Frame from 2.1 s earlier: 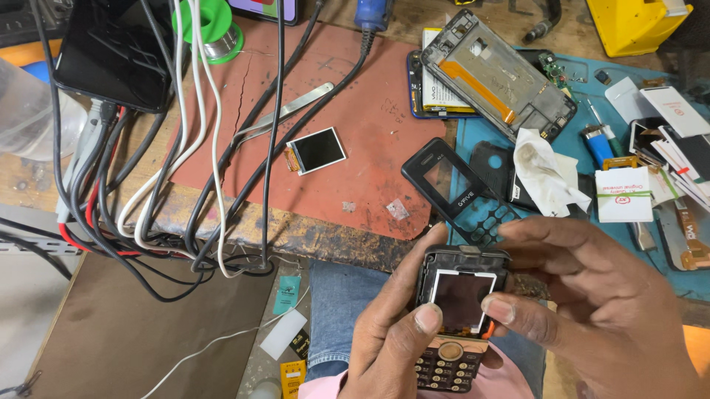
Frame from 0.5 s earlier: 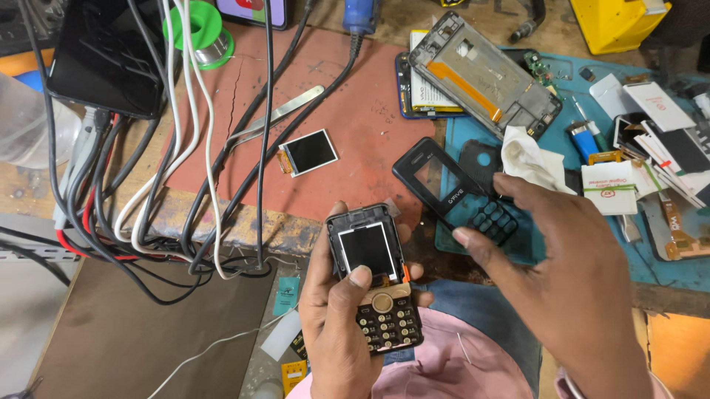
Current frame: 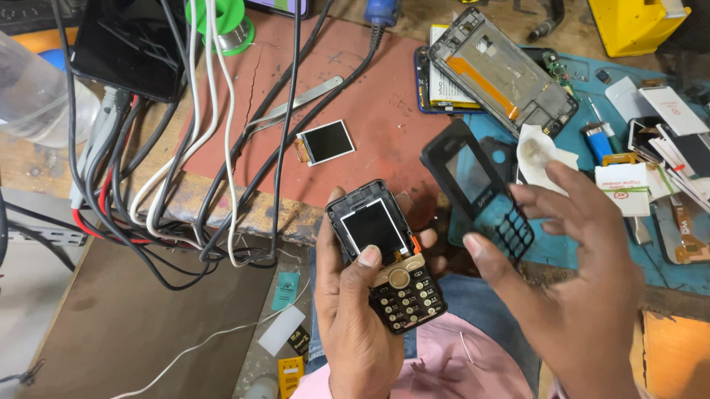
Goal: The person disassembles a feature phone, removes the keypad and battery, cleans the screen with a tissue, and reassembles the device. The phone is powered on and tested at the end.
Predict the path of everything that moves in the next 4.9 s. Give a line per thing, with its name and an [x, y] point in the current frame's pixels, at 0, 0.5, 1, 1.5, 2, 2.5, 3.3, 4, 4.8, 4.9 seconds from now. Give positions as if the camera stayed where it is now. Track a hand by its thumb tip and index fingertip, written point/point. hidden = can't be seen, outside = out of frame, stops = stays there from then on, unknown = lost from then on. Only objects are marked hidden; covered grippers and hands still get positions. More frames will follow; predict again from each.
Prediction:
black feature phone body with gold keypad: [386, 257] [409, 243] [415, 241] [416, 242] [416, 249] [426, 253] [444, 270] [428, 269] [375, 268] [375, 269]
black phone front cover: [477, 194] [419, 235] [415, 237] [416, 240] [416, 246] [428, 251] [447, 265] [434, 263] [464, 175] [464, 175]
left hand: [371, 253]/[344, 195] [387, 248]/[398, 194] [353, 246]/[397, 190] [345, 237]/[405, 192] [359, 244]/[397, 197] [401, 261]/[389, 200] [366, 270]/[377, 208] [355, 268]/[379, 205] [327, 248]/[347, 204] [320, 250]/[343, 203]
right hand: [469, 247]/[549, 169] [415, 293]/[535, 221] [407, 289]/[533, 219] [410, 290]/[532, 223] [418, 299]/[510, 243] [431, 301]/[432, 256] [464, 322]/[434, 286] [446, 307]/[474, 231] [551, 216]/[623, 167] [563, 197]/[650, 141]

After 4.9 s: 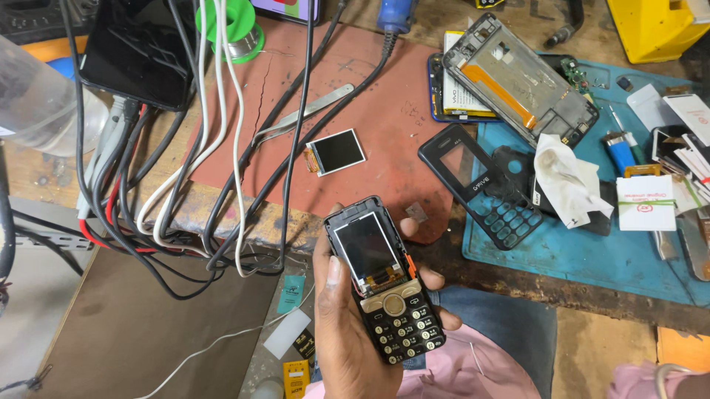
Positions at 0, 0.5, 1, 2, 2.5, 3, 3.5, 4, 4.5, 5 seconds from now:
black feature phone body with gold keypad: [385, 280] [367, 258] [377, 266] [427, 301] [444, 331] [450, 336] [451, 336] [451, 329] [458, 335] [453, 327]
left hand: [329, 261]/[352, 211] [305, 243]/[359, 198] [317, 249]/[355, 198] [351, 274]/[396, 220] [407, 300]/[421, 247] [418, 307]/[426, 247] [423, 309]/[433, 253] [430, 302]/[427, 257] [453, 316]/[453, 294] [447, 308]/[448, 292]
right hand: [583, 210]/[678, 153] [378, 195]/[361, 117] [266, 100]/[295, 33] [452, 342]/[462, 236] [509, 275]/[500, 251] [496, 295]/[492, 273] [492, 307]/[487, 279] [486, 321]/[484, 284] [493, 320]/[487, 284] [485, 323]/[484, 279]

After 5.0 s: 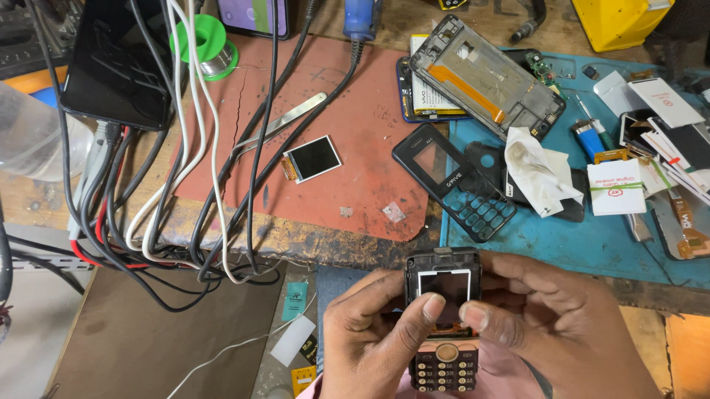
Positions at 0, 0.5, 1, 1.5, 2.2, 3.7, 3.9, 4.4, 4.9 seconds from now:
black feature phone body with gold keypad: [445, 321] [446, 315] [447, 311] [441, 309] [433, 302] [407, 237] [404, 207] [397, 187] [394, 188]
left hand: [436, 303]/[437, 287] [440, 302]/[436, 280] [442, 302]/[437, 277] [431, 296]/[429, 277] [421, 287]/[416, 268] [382, 224]/[390, 215] [377, 192]/[385, 178] [373, 168]/[382, 164] [368, 170]/[376, 158]
right hand: [476, 316]/[475, 272] [476, 330]/[466, 281] [453, 331]/[452, 267] [473, 326]/[458, 270] [474, 343]/[453, 307] [425, 323]/[472, 256] [422, 298]/[466, 233] [416, 283]/[459, 211] [415, 282]/[458, 220]

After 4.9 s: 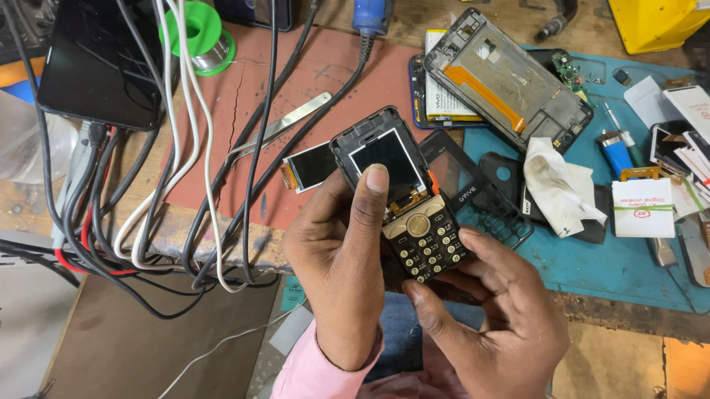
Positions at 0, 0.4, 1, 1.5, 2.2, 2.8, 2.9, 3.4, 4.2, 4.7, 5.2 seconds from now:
black feature phone body with gold keypad: [401, 195] [415, 212] [423, 222] [423, 222] [427, 222] [436, 218] [436, 218] [428, 223] [452, 302] [450, 301] [451, 307]
left hand: [374, 178]/[383, 163] [393, 194]/[400, 176] [404, 199]/[412, 178] [403, 201]/[410, 177] [404, 205]/[419, 185] [430, 259]/[437, 204] [430, 259]/[438, 205] [431, 264]/[434, 205] [444, 344]/[458, 270] [441, 341]/[454, 270] [431, 318]/[450, 276]
right hand: [419, 292]/[467, 230] [466, 256]/[462, 215] [466, 262]/[455, 235] [469, 260]/[459, 228] [469, 258]/[459, 229] [486, 260]/[474, 232] [484, 257]/[472, 228] [491, 260]/[504, 210] [476, 311]/[476, 239] [472, 313]/[477, 240] [491, 294]/[499, 217]

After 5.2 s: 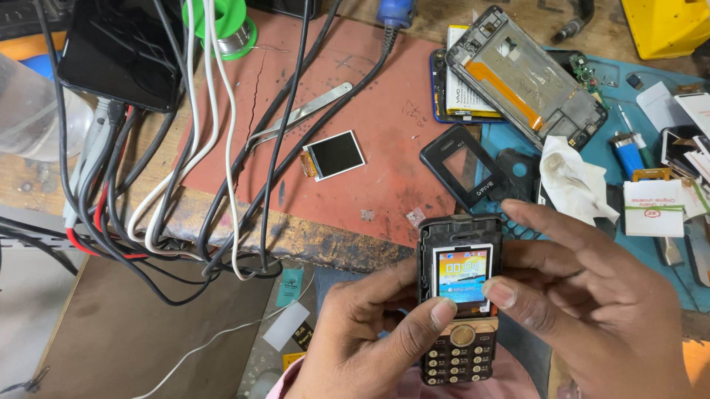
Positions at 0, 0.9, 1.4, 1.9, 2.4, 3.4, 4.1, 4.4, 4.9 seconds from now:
black feature phone body with gold keypad: [459, 301] [454, 300] [428, 271] [403, 237] [394, 221] [412, 227] [409, 230] [410, 231] [415, 237]
black phone front cover: [477, 182] [477, 182] [477, 182] [477, 182] [485, 189] [414, 228] [410, 229] [411, 230] [416, 236]
left hand: [443, 310]/[460, 271] [438, 299]/[456, 273] [409, 273]/[423, 247] [377, 255]/[393, 224] [368, 247]/[384, 215] [336, 251]/[391, 214] [361, 250]/[395, 223] [363, 250]/[396, 227] [372, 253]/[401, 225]
right hand: [498, 290]/[507, 215] [495, 283]/[495, 230] [536, 283]/[539, 237] [434, 351]/[507, 266] [481, 241]/[539, 178] [420, 291]/[539, 228] [422, 291]/[474, 226] [423, 295]/[474, 226] [429, 303]/[468, 229]

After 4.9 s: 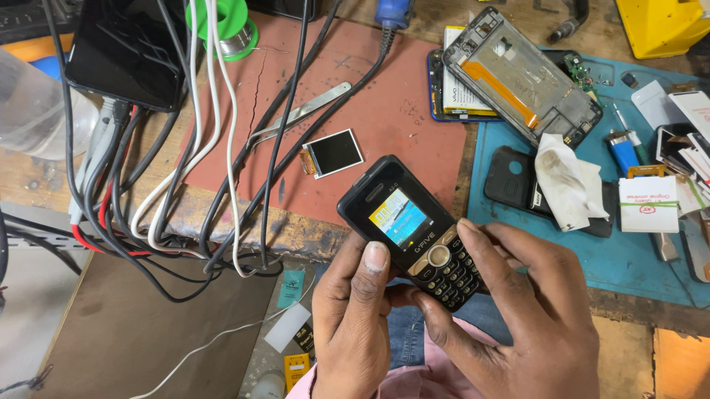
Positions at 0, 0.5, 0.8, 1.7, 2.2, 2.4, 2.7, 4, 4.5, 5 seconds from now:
black feature phone body with gold keypad: [414, 235] [422, 240] [428, 244] [460, 274] [470, 260] [441, 242] [377, 204] [386, 220] stops
black phone front cover: [414, 233] [423, 238] [429, 242] [471, 271] [480, 257] [451, 237] [384, 197] [392, 215] stops
left hand: [371, 250]/[400, 223] [381, 255]/[412, 226] [388, 262]/[412, 229] [483, 316]/[421, 229] [485, 305]/[407, 198] [447, 275]/[356, 190] [384, 235]/[279, 179] [394, 258]/[292, 191] [389, 256]/[286, 189] [394, 254]/[294, 186]
right hand: [428, 301]/[466, 226] [435, 308]/[473, 227] [433, 308]/[476, 227] [493, 347]/[499, 253] [510, 329]/[507, 236] [498, 326]/[513, 215] [549, 281]/[598, 220] [591, 300]/[608, 273] [566, 389]/[564, 360] [568, 290]/[578, 257]

